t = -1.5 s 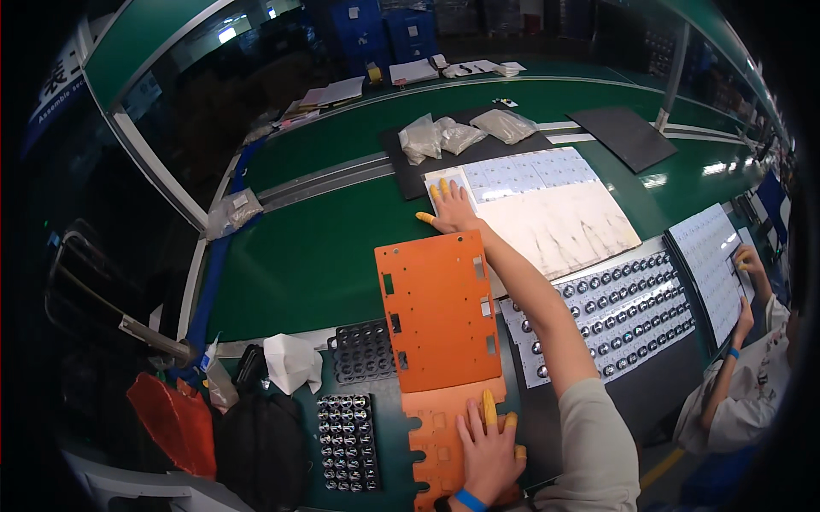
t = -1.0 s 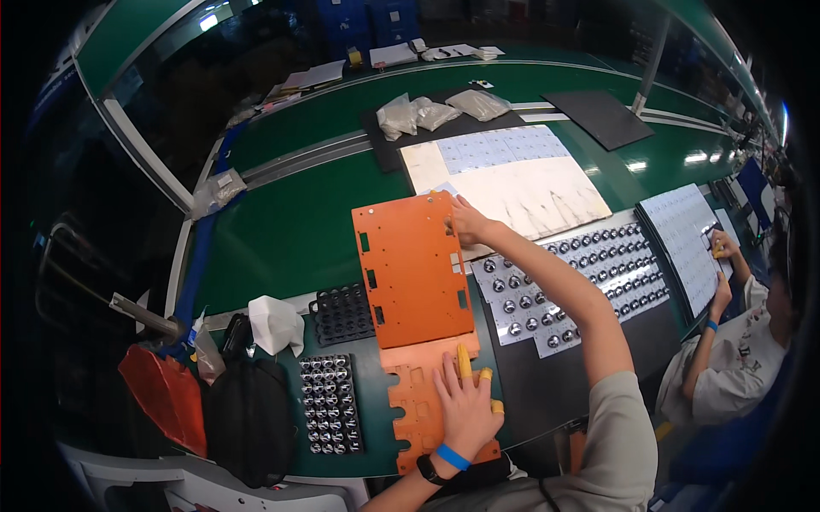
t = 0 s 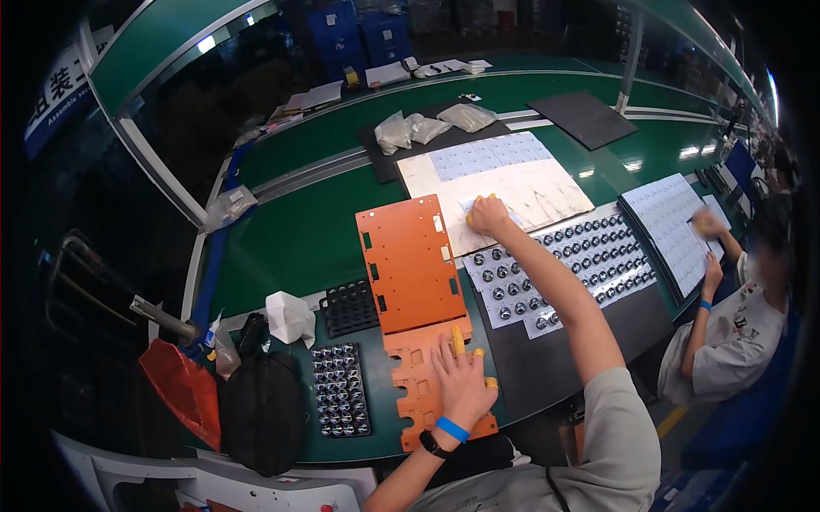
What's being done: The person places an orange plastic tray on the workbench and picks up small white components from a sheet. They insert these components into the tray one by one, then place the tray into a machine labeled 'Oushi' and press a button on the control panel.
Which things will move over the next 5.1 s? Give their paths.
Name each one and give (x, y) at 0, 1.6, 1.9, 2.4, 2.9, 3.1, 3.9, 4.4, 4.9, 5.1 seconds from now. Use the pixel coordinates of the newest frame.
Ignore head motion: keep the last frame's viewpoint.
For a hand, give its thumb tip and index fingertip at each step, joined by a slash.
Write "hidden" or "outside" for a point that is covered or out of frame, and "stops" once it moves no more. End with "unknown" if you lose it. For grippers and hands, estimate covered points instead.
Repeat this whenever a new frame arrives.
stack of small white plates: (470, 206) hidden hidden hidden hidden hidden (507, 178) (484, 252) (437, 372) (432, 376)
left hand: (485, 382)/(476, 354) (485, 383)/(476, 355) (484, 382)/(477, 356) (486, 381)/(478, 355) (484, 383)/(476, 354) (483, 382)/(476, 354) (484, 380)/(475, 354) (462, 356)/(477, 330) (417, 348)/(437, 334) (423, 358)/(441, 341)
right hand: (473, 215)/(480, 208) (463, 208)/(467, 207) (465, 210)/(469, 206) (482, 203)/(481, 190) (494, 207)/(486, 200) (494, 207)/(484, 191) (512, 188)/(506, 174) (479, 342)/(460, 314) (451, 389)/(441, 344) (484, 256)/(494, 230)

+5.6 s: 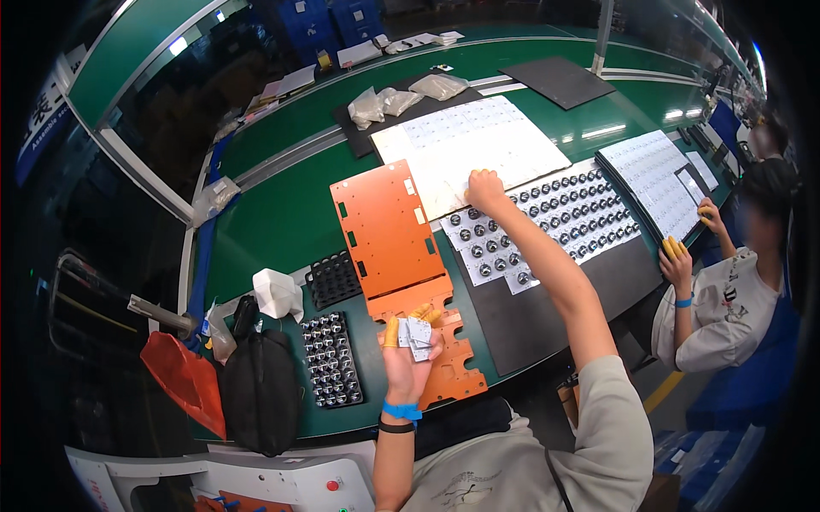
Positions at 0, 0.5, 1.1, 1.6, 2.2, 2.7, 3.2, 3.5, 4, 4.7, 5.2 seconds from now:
stack of small white plates: (415, 337) (413, 339) (409, 337) (407, 353) (410, 374) (391, 404) (378, 425) (369, 429) (392, 428) (396, 435) (411, 424)
small white square plate: hidden hidden hidden hidden hidden hidden hidden hidden (384, 414) (402, 426) (414, 407)
round black knob: hidden hidden hidden hidden hidden hidden (346, 308) (344, 373) (389, 420) (413, 420) (424, 399)
left hand: (390, 317)/(424, 305) (393, 320)/(417, 305) (388, 320)/(407, 303) (388, 331)/(404, 328) (382, 351)/(407, 334) (369, 392)/(382, 379) (355, 413)/(379, 401) (343, 421)/(362, 403) (358, 424)/(391, 395) (419, 434)/(398, 404) (411, 418)/(407, 386)
right hand: (467, 189)/(476, 180) (492, 181)/(498, 174) (492, 196)/(482, 181) (490, 178)/(491, 175) (431, 358)/(435, 353) (349, 331)/(358, 316) (343, 315)/(352, 304) (348, 382)/(349, 367) (399, 426)/(387, 410) (421, 424)/(414, 412) (431, 404)/(426, 390)

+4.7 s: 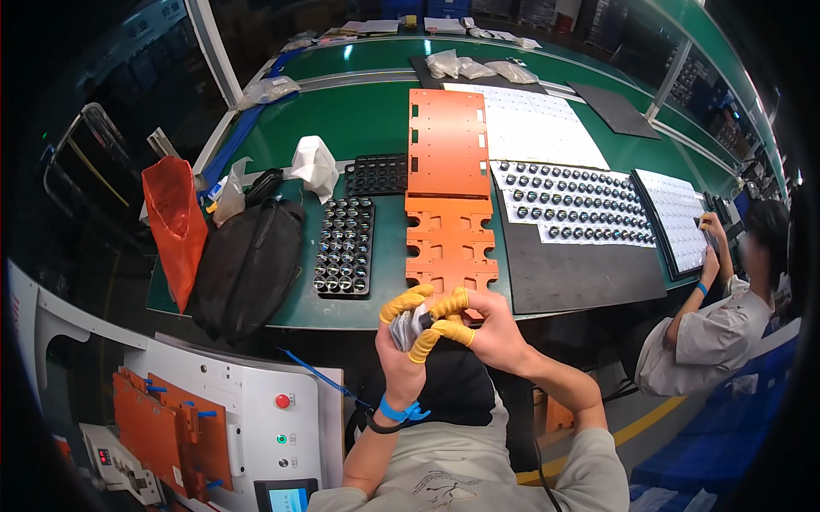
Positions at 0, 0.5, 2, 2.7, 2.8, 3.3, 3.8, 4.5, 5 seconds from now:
stack of small white plates: (404, 330) (421, 325) (399, 331) (423, 303) (432, 299) (428, 287) (416, 294) (372, 327) (374, 317)
small white square plate: (415, 320) (431, 305) (415, 302) (437, 290) (446, 286) (492, 222) (484, 225) stops
round black knob: (427, 320) (441, 304) (429, 310) (445, 289) (456, 283) hidden hidden hidden hidden
left hand: (435, 330)/(416, 295) (427, 314)/(429, 282) (438, 328)/(421, 294) (450, 297)/(439, 276) (454, 290)/(446, 270) (444, 277)/(445, 264) (418, 282)/(429, 269) (362, 326)/(371, 291) (353, 299)/(381, 279)
right hand: (435, 326)/(430, 311) (449, 310)/(445, 296) (436, 321)/(432, 294) (452, 303)/(462, 304) (460, 293)/(472, 297) (498, 219)/(511, 242) (485, 222)/(505, 239) (379, 208)/(382, 194) (370, 207)/(374, 192)

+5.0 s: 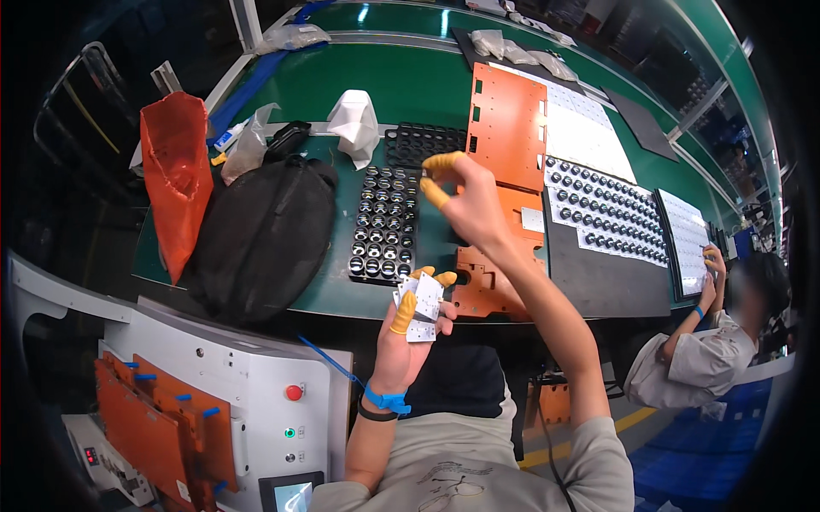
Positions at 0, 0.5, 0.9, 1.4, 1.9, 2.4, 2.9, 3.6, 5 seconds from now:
stack of small white plates: (420, 311) (422, 315) (436, 321) (442, 317) (444, 310) (445, 306) (461, 309) (462, 322) (386, 334)
small white square plate: (428, 294) (428, 296) (443, 302) (452, 301) (458, 297) (467, 298) (545, 250) (527, 250) (534, 250)
round black knob: (425, 175) (447, 298) (453, 305) (458, 309) (463, 304) (470, 307) hidden hidden hidden
left hand: (401, 289)/(428, 267) (394, 289)/(426, 268) (414, 299)/(436, 273) (433, 294)/(448, 275) (437, 292)/(450, 275) (445, 298)/(452, 279) (466, 297)/(465, 271) (458, 311)/(463, 288) (404, 348)/(370, 292)
right hand: (424, 184)/(428, 167) (454, 310)/(450, 283) (462, 316)/(455, 289) (463, 324)/(467, 297) (474, 319)/(475, 293) (469, 323)/(484, 305) (553, 251)/(551, 259) (533, 253)/(553, 268) (428, 324)/(426, 303)

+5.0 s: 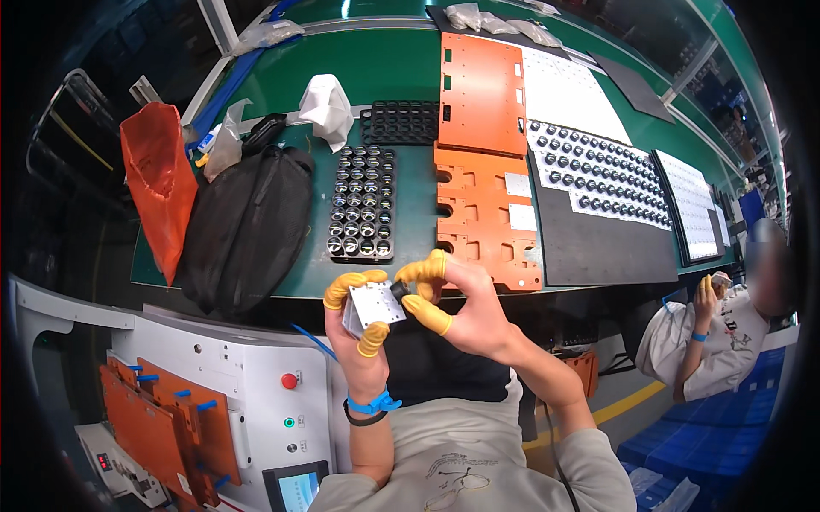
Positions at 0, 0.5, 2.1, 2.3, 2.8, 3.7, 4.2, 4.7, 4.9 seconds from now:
stack of small white plates: (363, 312) (385, 327) hidden hidden (513, 334) (500, 315) (509, 304) (402, 309) (384, 315)
small white square plate: (377, 303) (408, 311) (532, 251) (524, 252) (523, 253) (518, 257) (520, 255) stops
round black knob: (400, 291) (424, 297) hidden hidden hidden hidden hidden hidden hidden
left hand: (379, 325)/(347, 270) (435, 339)/(385, 282) (520, 317)/(519, 313) (523, 320)/(522, 318) (533, 337)/(538, 321) (514, 301)/(519, 278) (508, 296)/(505, 277) (409, 304)/(411, 261) (382, 332)/(379, 274)
right hand: (406, 299)/(402, 277) (431, 308)/(432, 296) (536, 249)/(540, 268) (527, 250)/(541, 272) (527, 251)/(549, 270) (531, 258)/(539, 271) (524, 258)/(526, 273) (531, 244)/(552, 259) (465, 234)/(484, 235)

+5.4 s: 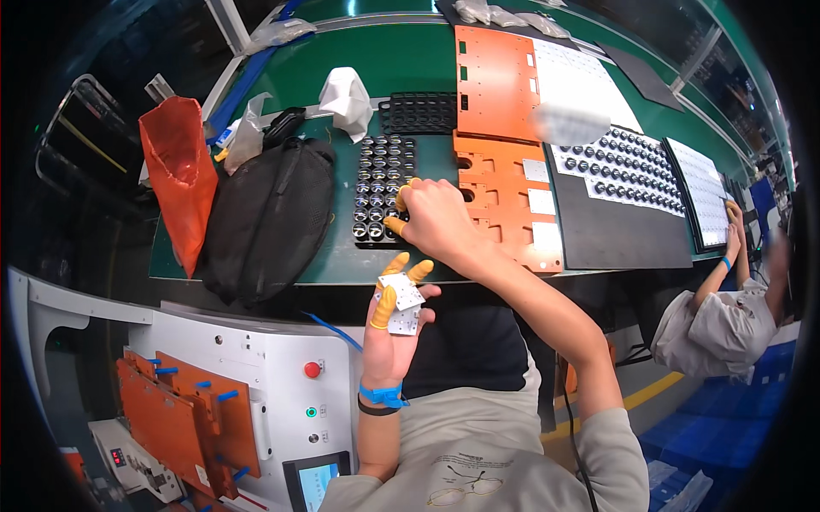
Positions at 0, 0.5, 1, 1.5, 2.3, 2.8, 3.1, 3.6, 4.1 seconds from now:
stack of small white plates: (402, 305) (404, 304) (428, 313) (447, 310) (460, 296) (462, 316) (467, 326) (486, 322) (470, 305)
small white square plate: (402, 289) (405, 292) (440, 303) (457, 301) (461, 285) (466, 284) (478, 289) (502, 298) (496, 294)
round black knob: (401, 215) (423, 283) (454, 294) (469, 299) (475, 285) (474, 281) (483, 289) (506, 289) (499, 286)
left hand: (382, 289)/(403, 258) (391, 295)/(402, 262) (455, 320)/(428, 271) (471, 318)/(448, 273) (450, 280)/(457, 260) (437, 274)/(468, 264) (446, 273)/(485, 270) (473, 275)/(508, 291) (498, 300)/(486, 280)
right hand: (394, 219)/(410, 209) (431, 298)/(429, 272) (468, 310)/(453, 282) (481, 314)/(469, 282) (481, 298)/(477, 270) (482, 300)/(478, 268) (487, 313)/(487, 276) (513, 296)/(515, 270) (518, 300)/(516, 278)

